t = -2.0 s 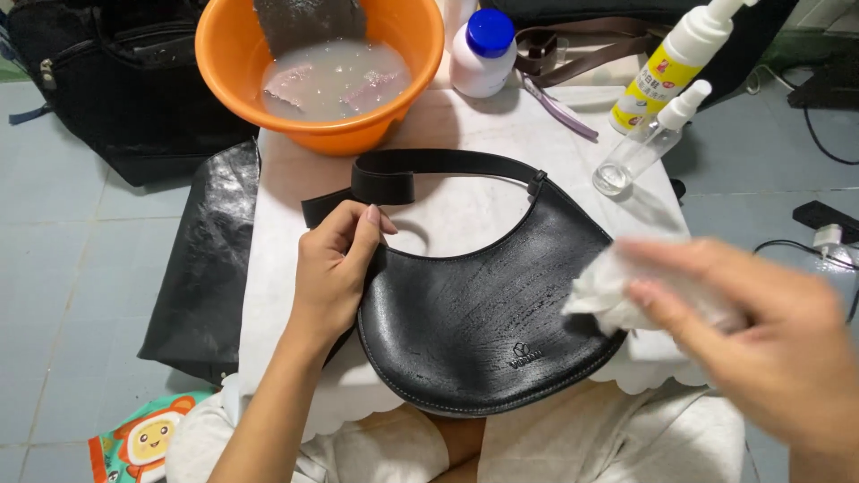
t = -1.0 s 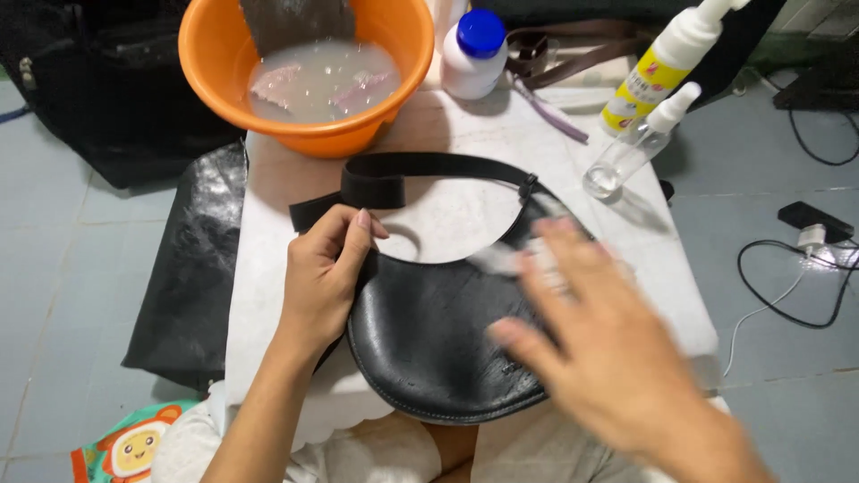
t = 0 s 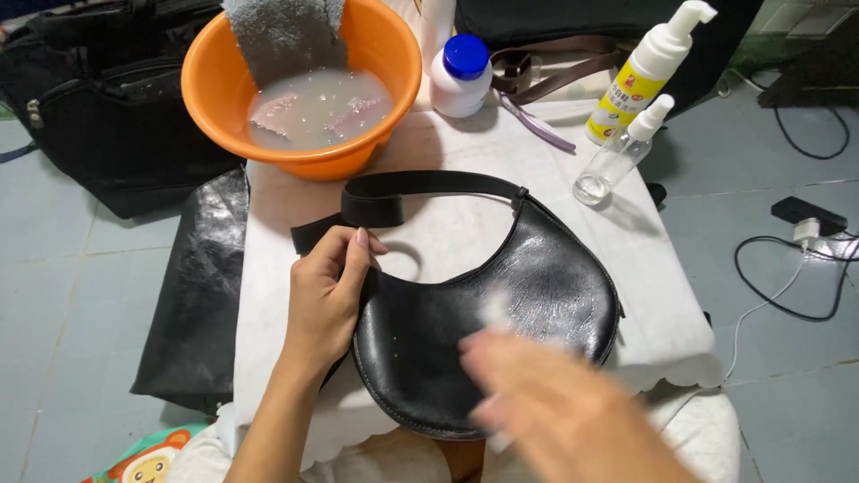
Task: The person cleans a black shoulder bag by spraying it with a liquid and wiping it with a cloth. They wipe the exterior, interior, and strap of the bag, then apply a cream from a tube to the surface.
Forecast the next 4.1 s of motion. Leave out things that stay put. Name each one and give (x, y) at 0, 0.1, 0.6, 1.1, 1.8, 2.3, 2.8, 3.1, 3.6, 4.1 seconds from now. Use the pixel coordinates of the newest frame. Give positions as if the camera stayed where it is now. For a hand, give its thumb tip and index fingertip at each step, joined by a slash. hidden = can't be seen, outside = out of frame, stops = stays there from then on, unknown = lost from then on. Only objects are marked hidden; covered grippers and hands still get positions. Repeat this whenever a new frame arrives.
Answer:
crumpled white wipe: (499, 329) (569, 300) (386, 329) (587, 340) (664, 316) (570, 224) (599, 257) (603, 389) (599, 299) (604, 342)
left hand: (364, 239)/(383, 258) (366, 239)/(385, 259) (357, 239)/(381, 257) (360, 241)/(382, 260) (491, 315)/(442, 275) (503, 331)/(461, 283) (505, 325)/(449, 281) (503, 328)/(458, 288) (499, 326)/(461, 289) (499, 300)/(450, 289)
right hand: (492, 416)/(474, 380) (557, 329)/(541, 281) (395, 390)/(365, 301) (580, 372)/(556, 328) (686, 333)/(683, 304) (570, 220)/(543, 186) (594, 253)/(580, 210) (607, 410)/(607, 360) (609, 287)/(591, 248) (592, 351)/(629, 292)

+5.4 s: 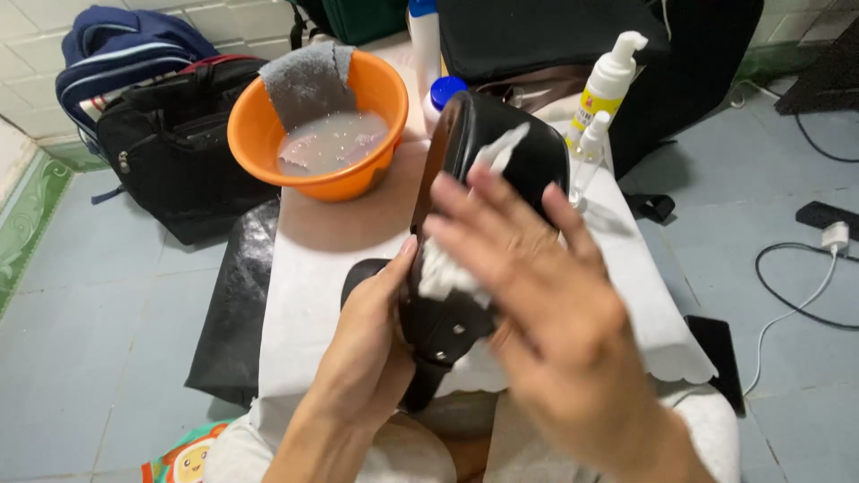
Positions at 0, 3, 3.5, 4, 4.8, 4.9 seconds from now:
black leather shoulder bag: (476, 228) hidden hidden (387, 296) (374, 268) (373, 267)
crumpled white wipe: (459, 248) (301, 379) (283, 358) (423, 219) (504, 242) (513, 239)
right hand: (477, 305)/(425, 238) (321, 383)/(289, 347) (305, 341)/(285, 288) (435, 233)/(443, 188) (496, 233)/(523, 271) (501, 224)/(527, 266)

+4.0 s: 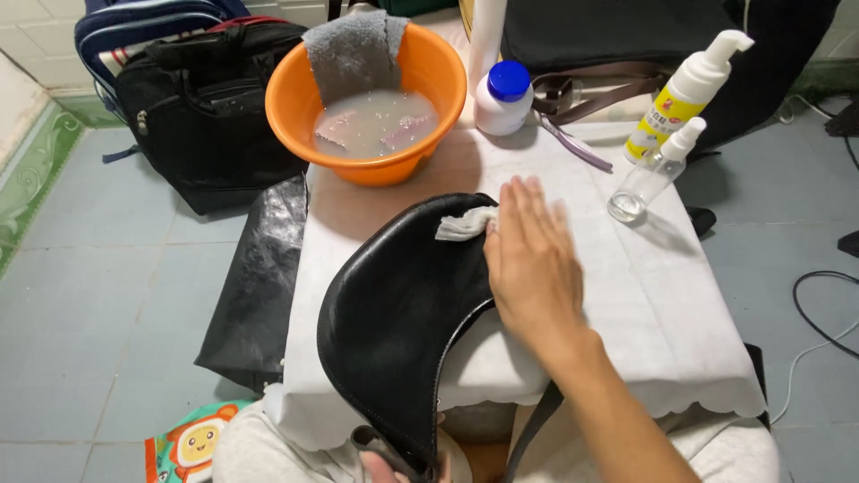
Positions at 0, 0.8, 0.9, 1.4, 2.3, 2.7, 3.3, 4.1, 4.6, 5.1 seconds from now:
black leather shoulder bag: (405, 293) (409, 268) (414, 270) (411, 271) (409, 277) (420, 261) (416, 279) (422, 263) (431, 260) (443, 258)
crumpled white wipe: (476, 224) (563, 257) (574, 256) (479, 188) (468, 199) (344, 292) (455, 263) (607, 297) (587, 282) (631, 223)
left hand: (367, 457)/(404, 407) (305, 437)/(351, 398) (298, 412)/(330, 414) (354, 315)/(337, 279) (321, 306)/(341, 268) (311, 304)/(336, 268) (353, 315)/(343, 275) (413, 352)/(353, 275) (432, 323)/(359, 217) (440, 299)/(364, 280)
right hand: (490, 240)/(502, 192) (555, 247)/(582, 291) (565, 238)/(584, 285) (479, 187)/(484, 200) (447, 253)/(456, 199) (327, 389)/(328, 310) (443, 319)/(441, 271) (603, 250)/(591, 231) (551, 296)/(557, 249) (623, 228)/(632, 231)

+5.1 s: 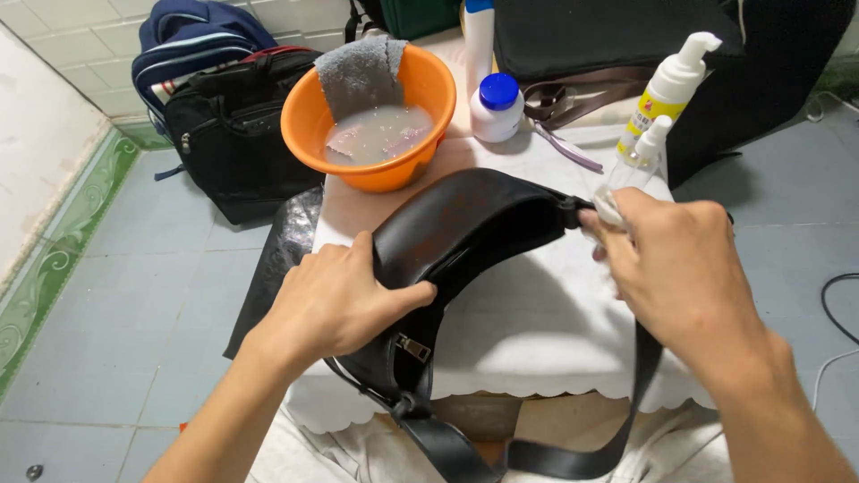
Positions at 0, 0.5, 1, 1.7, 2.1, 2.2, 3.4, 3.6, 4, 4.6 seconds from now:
black leather shoulder bag: (429, 255) (416, 248) (418, 284) (426, 288) (417, 285) (414, 284) (430, 292) (439, 301) (440, 295) (455, 306)
crumpled white wipe: (607, 221) (603, 170) (585, 195) (584, 232) (589, 263) (582, 275) (668, 337) (657, 433) (665, 380) (606, 306)
left hand: (425, 292)/(362, 276) (406, 282)/(354, 293) (544, 219)/(535, 163) (544, 213)/(537, 191) (537, 218)/(526, 191) (535, 222)/(529, 195) (589, 234)/(584, 234) (529, 184)/(531, 178) (586, 264)/(665, 203) (603, 133)/(618, 141)
right hand: (598, 226)/(609, 229) (570, 208)/(575, 187) (577, 142)/(610, 206) (564, 230)/(555, 215) (578, 242)/(571, 261) (585, 252)/(585, 286) (674, 332)/(651, 353) (654, 438)/(617, 414) (668, 376)/(632, 362) (594, 333)/(586, 287)

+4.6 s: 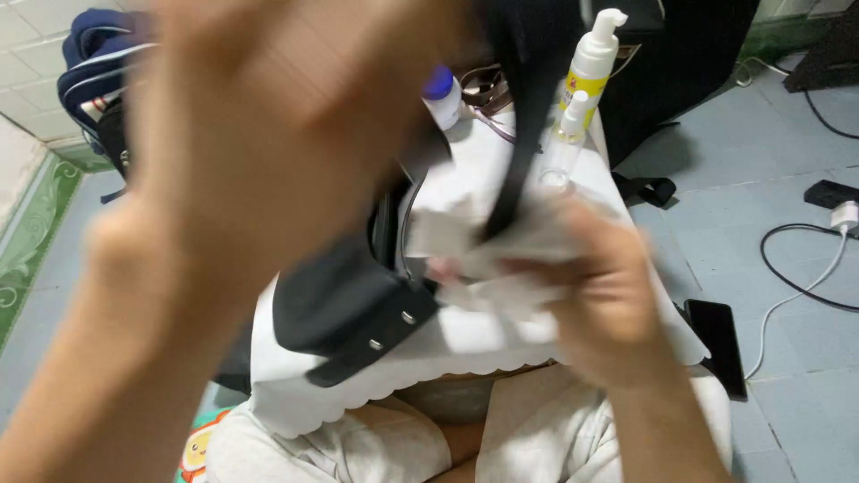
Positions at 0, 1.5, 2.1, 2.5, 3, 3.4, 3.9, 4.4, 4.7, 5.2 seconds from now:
black leather shoulder bag: (349, 262) (393, 264) (390, 264) (398, 264) (397, 267) (401, 271) (406, 286) (409, 279) (396, 272) (402, 264)
crumpled white wipe: (503, 252) (353, 203) (424, 213) (375, 299) (370, 302) (362, 234) (441, 181) (455, 221) (392, 302) (595, 205)
left hand: (456, 80)/(461, 84) (202, 393)/(273, 312) (343, 305)/(328, 297) (325, 286)/(335, 293) (320, 284)/(329, 290) (322, 286)/(329, 284) (327, 293)/(331, 288) (318, 290)/(324, 286) (307, 288)/(312, 281) (281, 253)/(311, 293)
right hand: (497, 279)/(484, 237) (368, 240)/(319, 178) (428, 253)/(417, 216) (387, 321)/(371, 277) (360, 343)/(369, 285) (345, 274)/(376, 225) (407, 241)/(431, 187) (450, 248)/(440, 225) (390, 337)/(382, 309) (602, 171)/(584, 176)

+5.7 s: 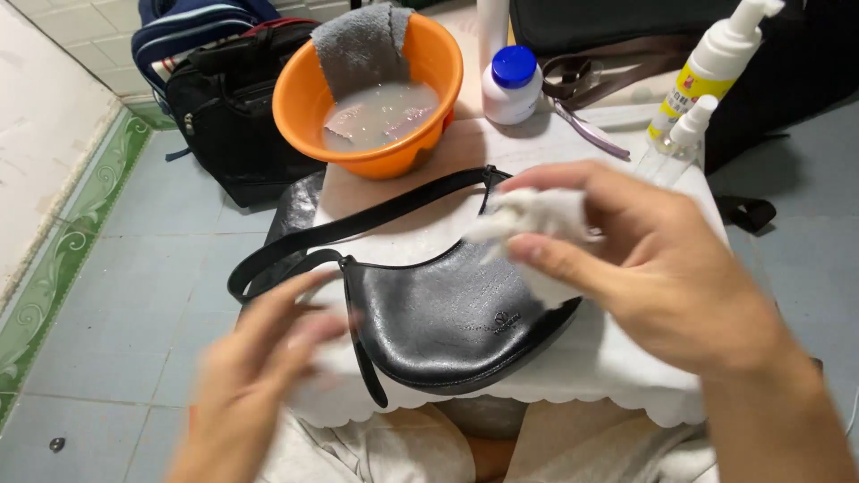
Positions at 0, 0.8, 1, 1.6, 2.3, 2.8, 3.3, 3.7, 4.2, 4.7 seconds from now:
crumpled white wipe: (540, 231) (502, 241) (486, 258) (489, 258) (568, 215) (545, 251) (529, 269) (469, 264) (570, 238) (543, 318)
left hand: (322, 323)/(331, 272) (453, 257)/(464, 244) (467, 263)/(479, 230) (465, 265)/(476, 234) (460, 272)/(444, 222) (416, 289)/(423, 265) (400, 268)/(409, 251) (376, 239)/(396, 234) stops
right hand: (523, 257)/(508, 186) (544, 185)/(544, 162) (506, 217)/(473, 199) (532, 209)/(510, 167) (590, 197)/(561, 163) (521, 314)/(496, 267) (480, 339)/(485, 284) (419, 309)/(450, 267) (520, 290)/(535, 249) (536, 351)/(516, 333)

